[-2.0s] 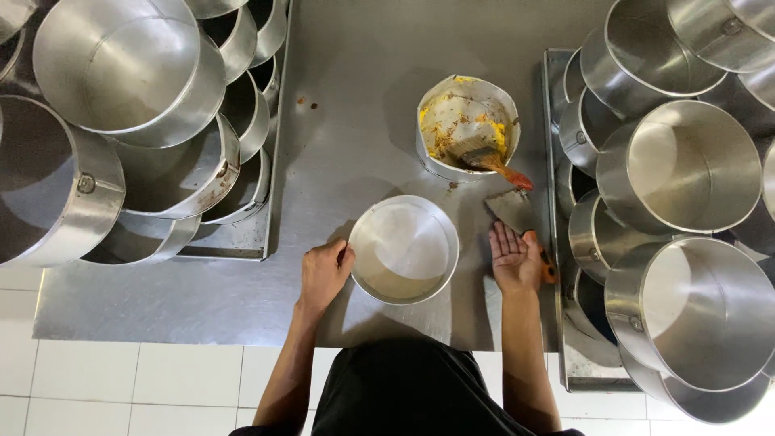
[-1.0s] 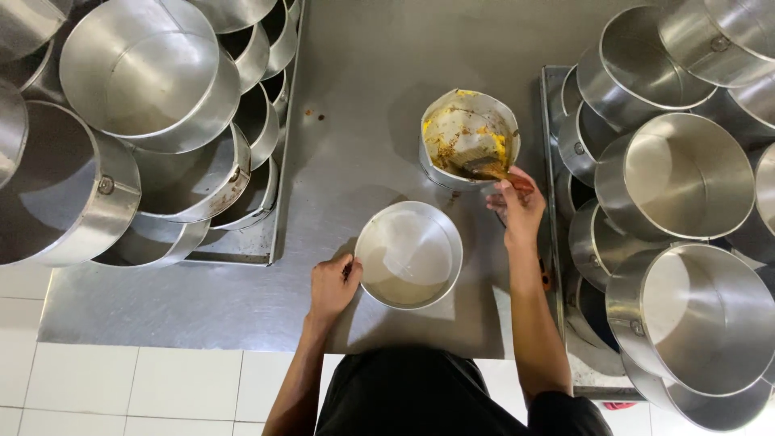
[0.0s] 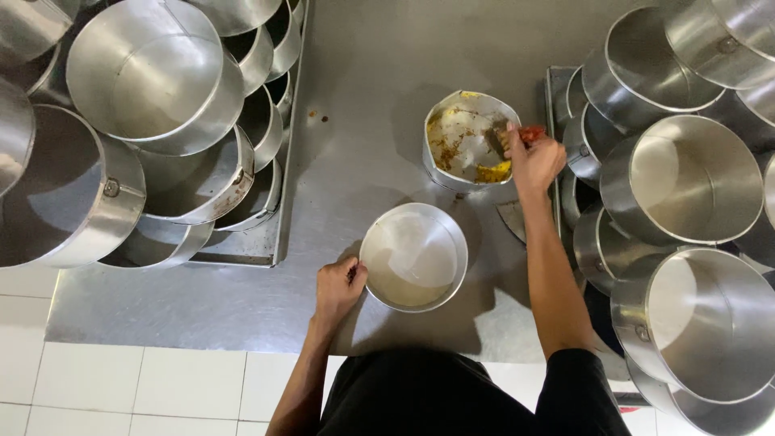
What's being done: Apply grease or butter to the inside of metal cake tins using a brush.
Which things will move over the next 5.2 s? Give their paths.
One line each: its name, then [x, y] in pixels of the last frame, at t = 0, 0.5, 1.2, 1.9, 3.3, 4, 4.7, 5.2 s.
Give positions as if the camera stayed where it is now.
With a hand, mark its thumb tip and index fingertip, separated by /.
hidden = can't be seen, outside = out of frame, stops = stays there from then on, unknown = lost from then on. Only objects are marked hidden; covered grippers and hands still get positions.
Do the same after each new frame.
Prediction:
brush with red and yellow handle: [511, 138] [502, 155] [520, 155] [443, 240] [421, 244] [412, 253] [427, 248] [410, 267]
left hand: [364, 263]/[353, 275] [364, 261]/[354, 273] [367, 262]/[358, 273] [367, 253]/[360, 236] [365, 255]/[367, 230] [366, 254]/[370, 228] [366, 272]/[363, 234] [367, 273]/[364, 234]
right hand: [509, 125]/[515, 148] [507, 145]/[522, 154] [567, 147]/[542, 159] [455, 222]/[446, 225] [415, 245]/[411, 232] [408, 272]/[398, 245] [427, 270]/[412, 243] [412, 280]/[398, 261]

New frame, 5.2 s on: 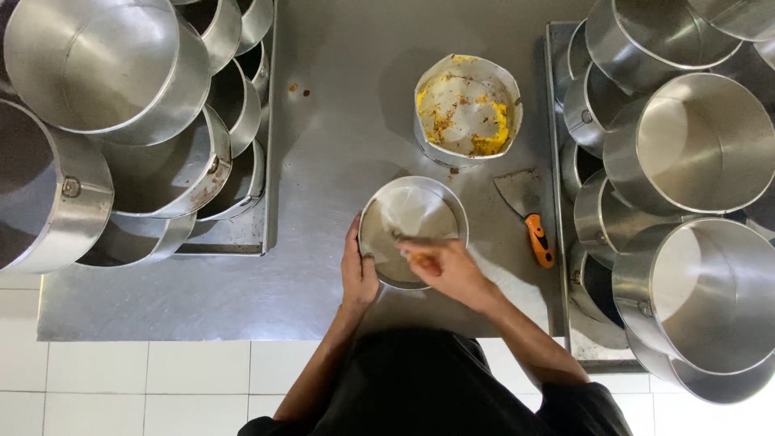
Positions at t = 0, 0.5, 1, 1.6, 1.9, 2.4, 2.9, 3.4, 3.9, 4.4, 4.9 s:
small round metal cake tin: [413, 233] [414, 234] [412, 232] [409, 231] [410, 231] [407, 230] [407, 229] [409, 232] [418, 236] [416, 236] [419, 250]
brush with red and yellow handle: [408, 248] [425, 231] [422, 237] [398, 242] [401, 241] [422, 214] [406, 222] [431, 235] [412, 243] [449, 227] [417, 259]
left hand: [364, 257]/[358, 218] [366, 259]/[359, 218] [365, 247]/[357, 218] [364, 247]/[357, 217] [360, 251]/[356, 218] [363, 251]/[355, 219] [360, 255]/[354, 219] [357, 239]/[357, 215] [360, 234]/[363, 210] [362, 248]/[349, 223] [364, 260]/[362, 227]
right hand: [411, 263]/[395, 245] [416, 239]/[415, 229] [412, 242]/[405, 229] [396, 241]/[386, 233] [398, 244]/[393, 235] [421, 218]/[414, 208] [402, 228]/[400, 213] [430, 237]/[417, 223] [410, 253]/[401, 242] [450, 228]/[436, 213] [419, 263]/[408, 255]

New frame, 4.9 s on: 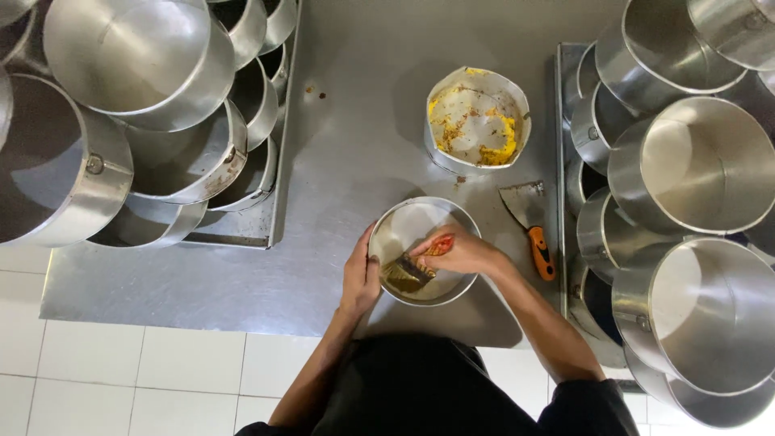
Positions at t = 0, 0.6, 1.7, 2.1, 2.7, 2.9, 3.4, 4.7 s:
small round metal cake tin: [425, 251] [423, 219] [430, 223] [429, 228] [434, 229] [433, 232] [433, 234] [437, 226]
brush with red and yellow handle: [423, 259] [457, 212] [459, 207] [448, 249] [450, 211] [466, 222] [454, 238] [427, 208]
left hand: [370, 256]/[371, 223] [377, 239]/[355, 210] [380, 218]/[368, 188] [377, 229]/[378, 198] [378, 220]/[386, 192] [379, 215]/[387, 190] [382, 214]/[393, 188] [393, 254]/[383, 204]
right hand: [424, 263]/[414, 255] [457, 220]/[446, 202] [461, 214]/[448, 202] [450, 256]/[438, 256] [453, 221]/[443, 215] [468, 223]/[449, 220] [452, 244]/[444, 243] [432, 204]/[423, 196]

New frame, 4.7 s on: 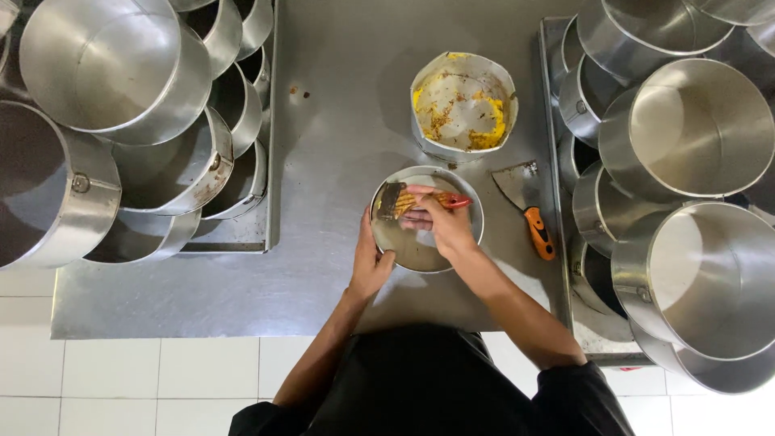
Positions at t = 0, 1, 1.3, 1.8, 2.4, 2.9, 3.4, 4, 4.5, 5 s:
small round metal cake tin: [427, 219] [425, 222] [429, 224] [429, 224] [421, 227] [418, 228] [412, 232] [413, 228] stops
brush with red and yellow handle: [417, 202] [410, 213] [425, 203] [414, 230] [415, 212] [405, 238] [403, 220] [405, 239] [405, 221] [423, 225]
left hand: [386, 252]/[371, 203] [390, 255]/[372, 208] [389, 254]/[374, 208] [402, 258]/[371, 219] [357, 238]/[367, 206] [357, 250]/[359, 217] [348, 239]/[361, 211] [345, 250]/[357, 215] [347, 235]/[362, 208] [339, 248]/[344, 210]
right hand: [420, 198]/[411, 191] [409, 208]/[400, 204] [432, 198]/[422, 192] [416, 226]/[406, 221] [421, 207]/[410, 201] [403, 235]/[394, 233] [407, 215]/[399, 210] [404, 238]/[393, 233] [405, 214]/[399, 211] [426, 222]/[416, 216]

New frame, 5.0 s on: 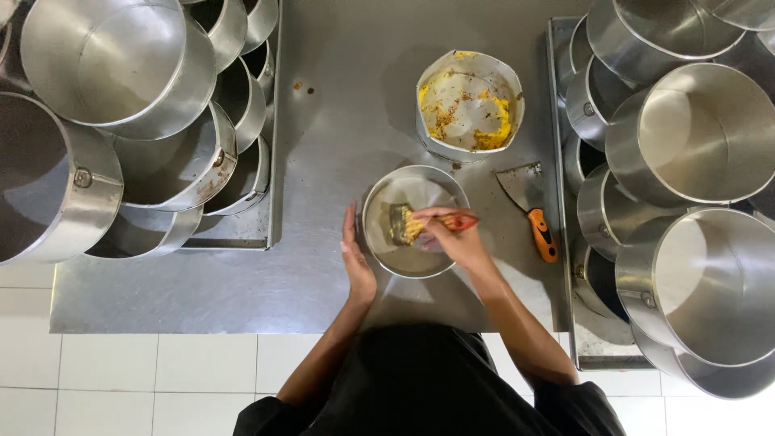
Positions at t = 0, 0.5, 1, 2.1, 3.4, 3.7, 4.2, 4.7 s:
brush with red and yellow handle: [426, 223] [404, 222] [432, 208] [424, 210] [407, 235] [398, 231] [417, 207] [389, 233]
right hand: [429, 219]/[420, 213] [402, 217]/[393, 213] [440, 204]/[432, 196] [428, 205]/[419, 197] [406, 231]/[396, 230] [394, 227]/[389, 225] [425, 202]/[417, 198] [382, 232]/[373, 231]

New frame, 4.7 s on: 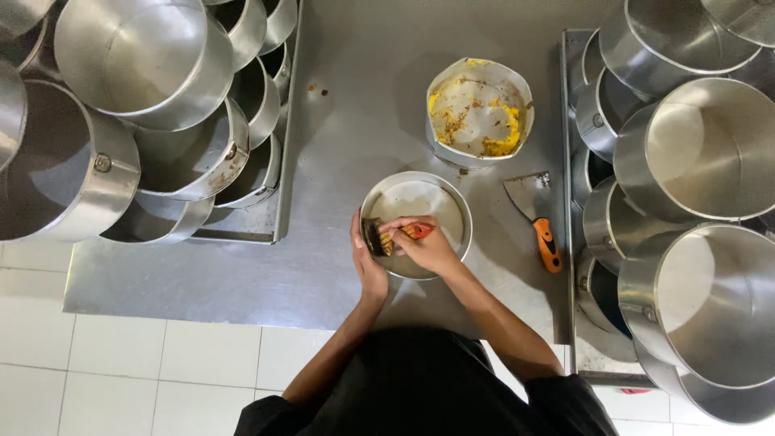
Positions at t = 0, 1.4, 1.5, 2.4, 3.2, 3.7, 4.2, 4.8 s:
brush with red and yellow handle: [397, 235] [401, 237] [404, 233] [403, 244] [431, 223] [404, 240] [426, 221] [403, 244]
left hand: [355, 239]/[359, 212] [352, 238]/[364, 209] [352, 235]/[366, 209] [353, 244]/[360, 216] [332, 236]/[338, 203] [352, 242]/[364, 214] [346, 238]/[368, 207] [353, 245]/[366, 215]
right hand: [390, 234]/[381, 232] [398, 233]/[388, 230] [402, 228]/[393, 226] [399, 240]/[389, 239] [439, 218]/[428, 211] [400, 234]/[391, 232] [439, 219]/[432, 213] [400, 239]/[389, 236]

